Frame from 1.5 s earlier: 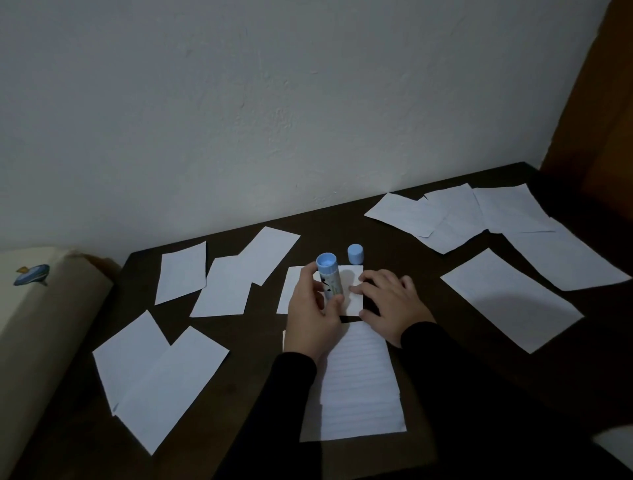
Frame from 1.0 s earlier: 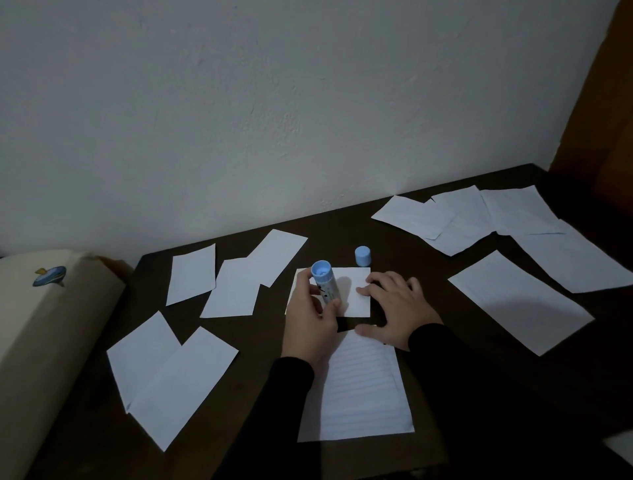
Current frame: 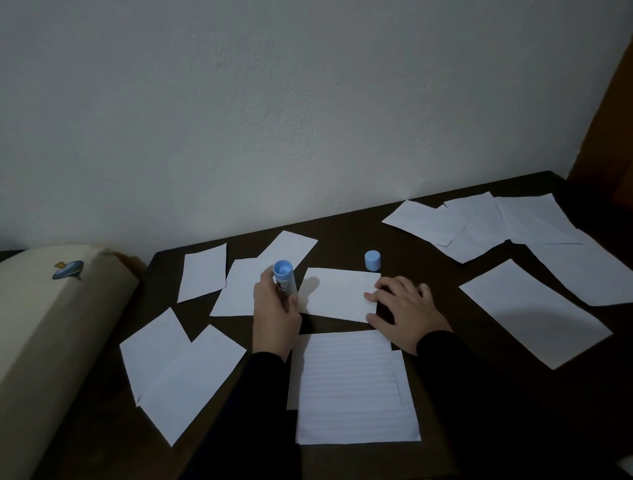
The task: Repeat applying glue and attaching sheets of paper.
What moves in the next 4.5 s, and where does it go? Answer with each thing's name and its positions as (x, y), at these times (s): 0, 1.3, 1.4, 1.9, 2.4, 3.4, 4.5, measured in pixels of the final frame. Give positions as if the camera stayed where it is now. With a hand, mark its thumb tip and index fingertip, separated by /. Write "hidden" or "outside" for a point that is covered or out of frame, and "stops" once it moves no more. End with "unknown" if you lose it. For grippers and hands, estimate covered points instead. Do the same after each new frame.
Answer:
glue stick with blue base: (286, 280) (320, 253) (311, 254) (269, 286) (272, 289) (322, 292) (265, 287)
small white paper sheet: (338, 294) (338, 294) (338, 294) (343, 292) (350, 281) (340, 280) (343, 286)
left hand: (295, 295)/(274, 265) (332, 269)/(316, 244) (322, 269)/(306, 245) (287, 281)/(251, 277) (286, 283)/(254, 279) (334, 303)/(309, 278) (279, 285)/(247, 280)
right hand: (366, 309)/(364, 292) (366, 317)/(364, 295) (366, 317)/(364, 294) (366, 307)/(364, 288) (372, 301)/(367, 283) (356, 336)/(346, 307) (357, 332)/(347, 307)

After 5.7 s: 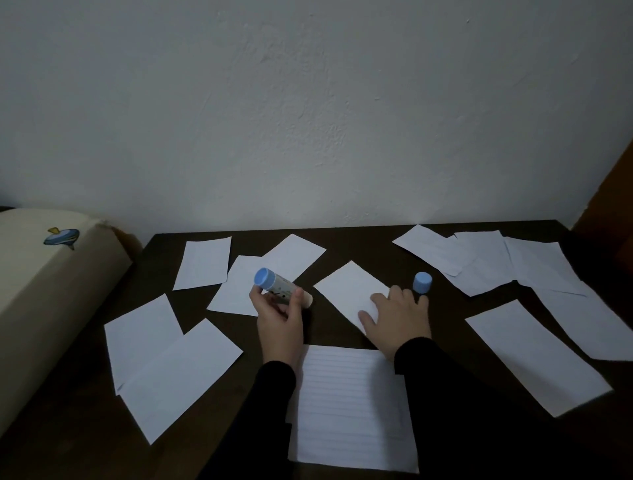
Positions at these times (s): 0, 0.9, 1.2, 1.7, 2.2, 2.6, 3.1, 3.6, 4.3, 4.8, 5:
glue stick with blue base: (284, 288) (290, 288) (328, 300) (342, 310) (327, 295) (317, 291) (265, 285) (285, 282) (287, 289) stops
small white paper sheet: (358, 299) (335, 301) (343, 302) (343, 302) (345, 295) (346, 296) (347, 292) (351, 311) (355, 309) (362, 312) (366, 316)
left hand: (298, 290)/(267, 277) (308, 290)/(276, 274) (339, 312)/(315, 283) (352, 325)/(337, 290) (339, 311)/(321, 279) (325, 302)/(309, 275) (280, 286)/(226, 278) (298, 291)/(271, 272) (300, 289)/(287, 283) (303, 289)/(275, 276) (303, 285)/(268, 272)
right hand: (362, 305)/(372, 295) (358, 315)/(352, 295) (356, 326)/(357, 305) (355, 331)/(358, 309) (350, 328)/(358, 307) (351, 329)/(359, 309) (353, 328)/(364, 311) (363, 320)/(362, 305) (370, 317)/(370, 297) (370, 320)/(378, 307) (373, 321)/(378, 307)

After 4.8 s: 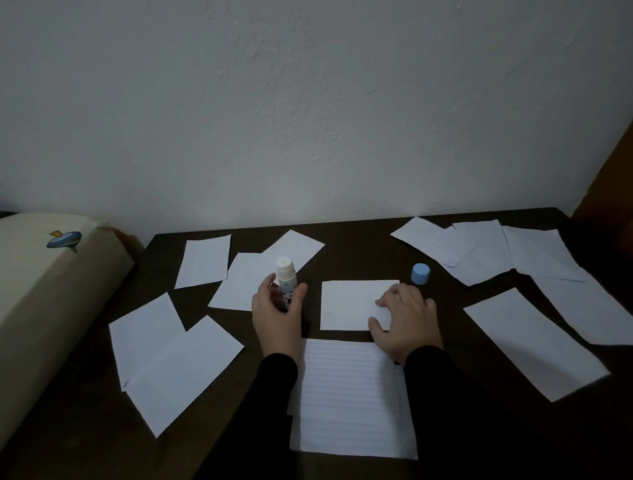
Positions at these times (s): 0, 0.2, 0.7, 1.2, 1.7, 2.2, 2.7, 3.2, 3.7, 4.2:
small white paper sheet: (361, 305) (366, 308) (366, 308) (366, 308) (366, 308) (358, 295) (361, 301) (375, 329) (375, 329) hidden
lined white paper sheet: (536, 343) (536, 343) (536, 343) (488, 337) (478, 331) (433, 285) (391, 276) (367, 292) (372, 303) (375, 302)
left hand: (301, 284)/(273, 272) (300, 279)/(266, 268) (370, 317)/(351, 291) (364, 316)/(342, 293) (362, 317)/(340, 292) (359, 315)/(340, 295) (348, 314)/(340, 292) (347, 307)/(345, 304) (334, 308)/(340, 299) (344, 311)/(343, 301)
right hand: (368, 313)/(376, 299) (371, 313)/(376, 299) (416, 315)/(415, 299) (458, 336)/(458, 310) (474, 327)/(506, 317) (434, 291)/(452, 278) (394, 277)/(408, 265) (370, 290)/(381, 269) (406, 302)/(413, 266) (410, 307)/(406, 276)

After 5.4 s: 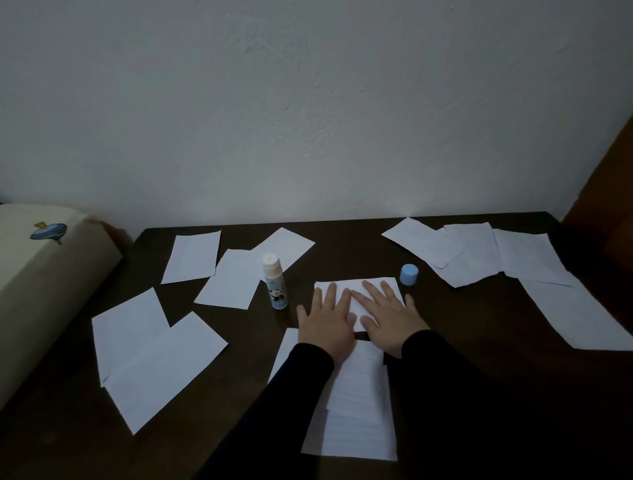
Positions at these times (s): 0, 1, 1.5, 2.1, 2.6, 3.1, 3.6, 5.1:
glue stick with blue base: (275, 282) (275, 282) (275, 282) (275, 282) (217, 317) (229, 318) (231, 318) (223, 276)
lined white paper sheet: (357, 304) (357, 304) (357, 304) (353, 306) (327, 307) (330, 364) (329, 360) (334, 371)
small white paper sheet: (283, 250) (283, 250) (283, 250) (283, 250) (283, 250) (283, 250) (283, 250) (310, 274)
left hand: (353, 309)/(347, 283) (346, 313)/(341, 287) (332, 317)/(327, 311) (287, 292)/(273, 281) (238, 328)/(226, 318) (245, 330)/(229, 318) (249, 330)/(232, 317) (246, 297)/(219, 286)
right hand: (361, 312)/(352, 285) (370, 305)/(380, 281) (365, 314)/(376, 281) (370, 313)/(384, 274) (346, 317)/(348, 285) (341, 371)/(347, 327) (343, 374)/(346, 331) (289, 306)/(293, 286)

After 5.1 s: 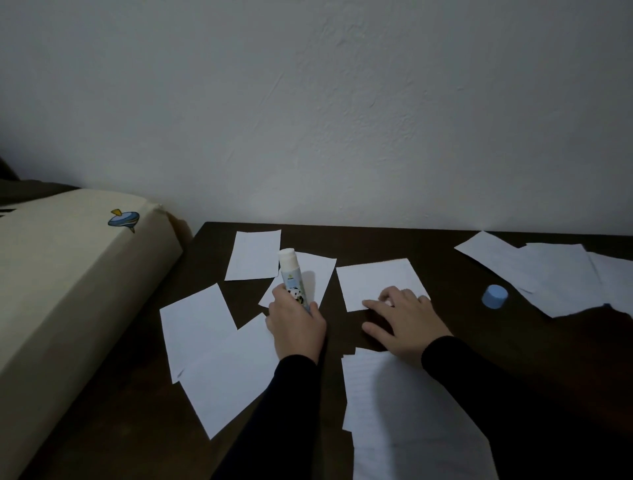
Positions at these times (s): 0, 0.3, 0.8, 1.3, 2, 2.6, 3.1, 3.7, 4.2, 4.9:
glue stick with blue base: (293, 280) (295, 281) (338, 282) (398, 277) (410, 292) (443, 308) (438, 306) (432, 303) (365, 282) (380, 266)
small white paper sheet: (382, 285) (396, 302) (404, 306) (410, 306) stops
left hand: (314, 303)/(286, 289) (312, 290)/(290, 291) (345, 298)/(327, 286) (402, 276)/(385, 273) (432, 308)/(407, 279) (454, 330)/(447, 298) (456, 330)/(449, 298) (445, 328)/(444, 301) (385, 301)/(372, 278) (404, 277)/(380, 254)
right hand: (362, 319)/(362, 296) (379, 323)/(377, 301) (442, 333)/(435, 316) (442, 335)/(438, 317) (442, 335)/(440, 317) (444, 331)/(442, 325) (442, 331)/(441, 324) (445, 336)/(441, 322) (445, 334)/(439, 319) (442, 334)/(439, 306)

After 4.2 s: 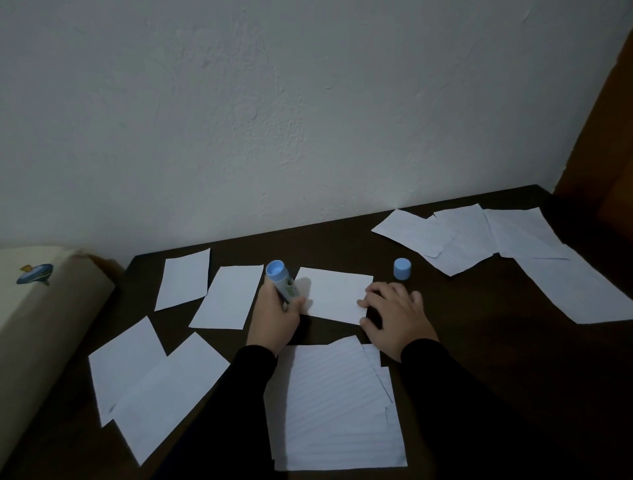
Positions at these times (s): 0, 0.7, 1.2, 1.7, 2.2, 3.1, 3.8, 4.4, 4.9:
glue stick with blue base: (283, 282) (293, 264) (355, 253) (303, 253) (251, 276) (307, 281) (333, 282) (266, 279) (276, 279)
small white paper sheet: (330, 295) (330, 295) (330, 295) (330, 295) (339, 284) (343, 282) stops
left hand: (302, 296)/(289, 277) (315, 270)/(292, 254) (363, 270)/(358, 250) (316, 267)/(307, 254) (273, 270)/(245, 269) (328, 292)/(310, 271) (345, 296)/(338, 275) (286, 281)/(264, 270) (293, 280)/(277, 273)
right hand: (360, 313)/(356, 301) (359, 314)/(356, 289) (359, 315)/(360, 295) (359, 315)/(358, 288) (353, 308)/(358, 291) (354, 313)/(349, 290) (356, 310)/(354, 305) (357, 312)/(357, 308) (361, 309)/(361, 291)

